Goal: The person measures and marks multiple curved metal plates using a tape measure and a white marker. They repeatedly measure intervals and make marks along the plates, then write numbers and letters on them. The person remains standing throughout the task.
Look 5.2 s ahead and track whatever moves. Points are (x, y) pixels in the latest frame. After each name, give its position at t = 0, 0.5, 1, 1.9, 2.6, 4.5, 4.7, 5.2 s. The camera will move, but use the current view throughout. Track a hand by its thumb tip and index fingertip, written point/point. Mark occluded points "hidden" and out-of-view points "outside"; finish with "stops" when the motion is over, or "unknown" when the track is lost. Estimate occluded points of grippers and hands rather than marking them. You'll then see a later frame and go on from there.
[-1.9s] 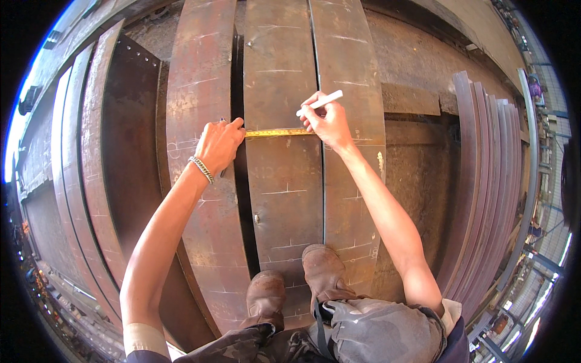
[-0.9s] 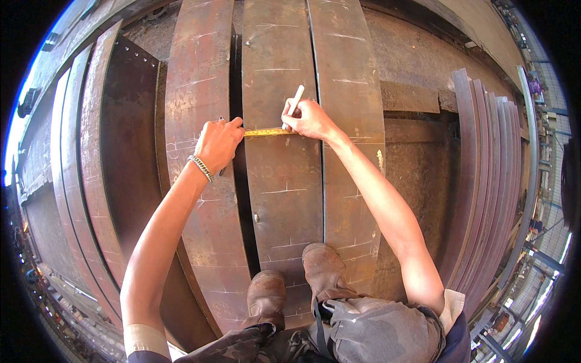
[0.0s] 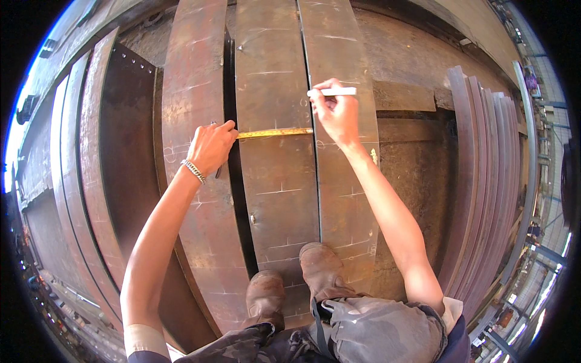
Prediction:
yellow tape measure: (265, 132) (287, 132) (337, 149) (332, 146) (331, 147) (317, 151) (322, 147) (331, 143)
white marker: (332, 92) (410, 113) (417, 125) (394, 124) (374, 124) (332, 136) (347, 121) (384, 117)
left hand: (228, 142)/(228, 140) (249, 144)/(251, 139) (301, 156)/(303, 152) (294, 157)/(300, 147) (303, 152)/(301, 147) (296, 157)/(299, 154) (298, 154)/(299, 152) (302, 147)/(299, 144)
right hand: (313, 90)/(315, 92) (397, 103)/(395, 103) (406, 116)/(404, 116) (380, 126)/(380, 128) (365, 135)/(368, 137) (325, 138)/(328, 135) (333, 121)/(335, 121) (368, 115)/(369, 119)

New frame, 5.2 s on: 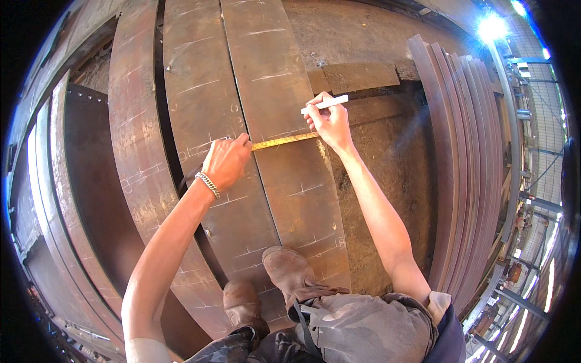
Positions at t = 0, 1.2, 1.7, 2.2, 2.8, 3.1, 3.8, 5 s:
yellow tape measure: (275, 142) (277, 138) (270, 141) (269, 141) (272, 139) (275, 135) (96, 154) (130, 142)
white marker: (325, 103) (337, 101) (304, 111) (298, 113) (316, 105) (334, 104) (333, 98) (393, 140)
left hand: (245, 152)/(243, 150) (243, 149)/(241, 148) (245, 149)/(242, 148) (242, 151)/(241, 151) (243, 150)/(241, 148) (245, 149)/(243, 146) (82, 181)/(78, 178) (120, 172)/(120, 167)
right hand: (308, 104)/(309, 108) (320, 99)/(320, 102) (291, 120)/(295, 123) (289, 125)/(294, 126) (301, 105)/(303, 105) (316, 99)/(316, 101) (317, 91)/(312, 94) (385, 130)/(379, 134)

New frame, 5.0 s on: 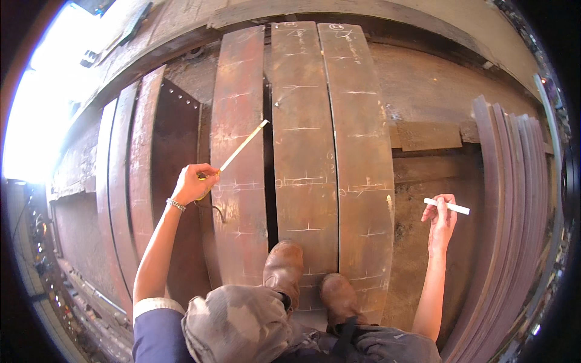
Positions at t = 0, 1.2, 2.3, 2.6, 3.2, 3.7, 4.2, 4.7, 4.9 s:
yellow tape measure: (234, 155) (260, 111) (355, 147) (354, 147) (348, 145) stops
white marker: (447, 206) (425, 77) (457, 136) (448, 132) (378, 125) (380, 123) (372, 127) (372, 129) (381, 120)
left hand: (219, 178)/(219, 173) (234, 128)/(230, 124) (332, 151)/(330, 147) stops
right hand: (442, 197)/(438, 200) (416, 71)/(410, 73) (448, 126)/(447, 126) (437, 123)/(436, 124) (369, 131)/(372, 134) (368, 127)/(370, 130) (365, 136)/(367, 137) (365, 127)/(368, 125) (370, 121)/(372, 120)

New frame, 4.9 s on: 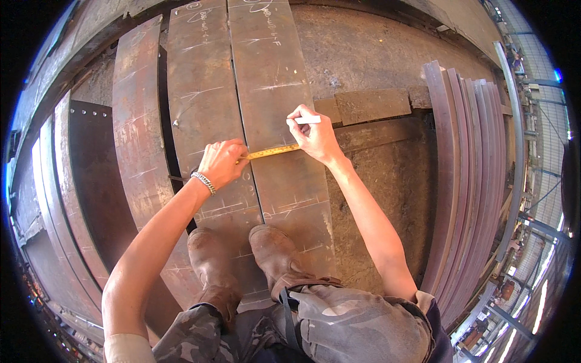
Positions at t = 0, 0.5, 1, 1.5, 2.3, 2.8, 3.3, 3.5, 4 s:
yellow tape measure: (266, 152) (238, 145) (205, 158) (204, 157) (195, 157) (195, 158) (206, 155) (198, 145) (144, 173)
white marker: (304, 120) (324, 104) (306, 110) (288, 115) (223, 125) (220, 127) (235, 102) (282, 52) outside
left hand: (244, 161)/(241, 157) (210, 158)/(207, 153) (176, 169)/(173, 168) (177, 166)/(175, 165) (178, 166)/(177, 162) (178, 166)/(177, 162) (179, 165)/(177, 161) (168, 159)/(167, 153) (125, 187)/(126, 182)
right hand: (289, 122)/(293, 120) (302, 103)/(303, 103) unknown

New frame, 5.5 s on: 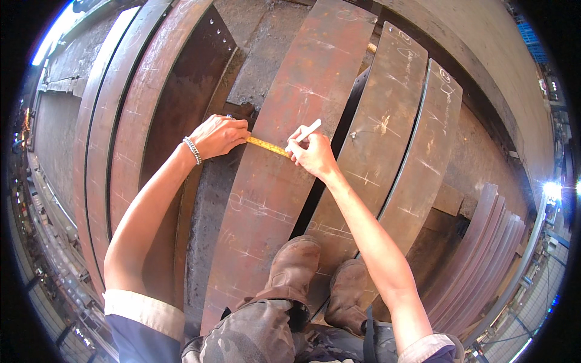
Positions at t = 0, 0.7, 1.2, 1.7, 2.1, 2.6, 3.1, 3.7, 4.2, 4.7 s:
yellow tape measure: (263, 144) (264, 144) (280, 141) (301, 93) (298, 93) (298, 94) (288, 91) (286, 90) (289, 91) (317, 87)
white marker: (304, 133) (296, 123) (375, 136) (395, 138) (389, 136) (381, 126) (326, 76) (321, 75) (326, 71) (453, 92)
left hand: (244, 141)/(243, 135) (245, 140)/(245, 135) (248, 136)/(247, 132) (268, 84)/(269, 81) (265, 83)/(267, 81) (265, 84)/(265, 82) (267, 85)/(265, 82) (266, 85)/(264, 83) (266, 85)/(265, 82) (280, 86)/(282, 82)
right hand: (289, 140)/(292, 145) (290, 126)/(295, 125) (360, 126)/(360, 127) (382, 128)/(380, 128) (375, 126)/(374, 125) (367, 116)/(365, 116) (312, 82)/(313, 87) (309, 86)/(313, 90) (318, 70)/(322, 71) (438, 81)/(437, 83)

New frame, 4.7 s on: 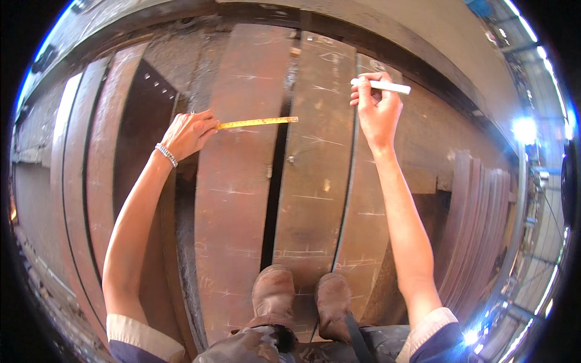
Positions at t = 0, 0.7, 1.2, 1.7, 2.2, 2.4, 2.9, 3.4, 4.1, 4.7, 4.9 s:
yellow tape measure: (249, 123) (310, 142) (307, 141) (298, 139) (298, 139) (302, 140) (325, 132) (367, 166) stops
white marker: (380, 85) (416, 140) (368, 126) (330, 123) (327, 121) (344, 116) (503, 151) (442, 203) (436, 195) (433, 194) (428, 185)
left hand: (214, 131)/(216, 127) (275, 138)/(271, 138) (276, 135)/(270, 135) (274, 137)/(271, 136) (277, 136)/(274, 135) (275, 136)/(272, 135) (293, 139)/(293, 136) (342, 165)/(339, 161) (339, 160)/(339, 156) stops
right hand: (362, 80)/(361, 82) (405, 130)/(403, 130) (354, 123)/(352, 126) (319, 131)/(320, 134) (318, 128)/(320, 128) (335, 111)/(338, 111) (489, 142)/(489, 142) (435, 195)/(433, 195) (427, 188)/(426, 189) (424, 187)/(422, 187) (417, 178)/(415, 180)

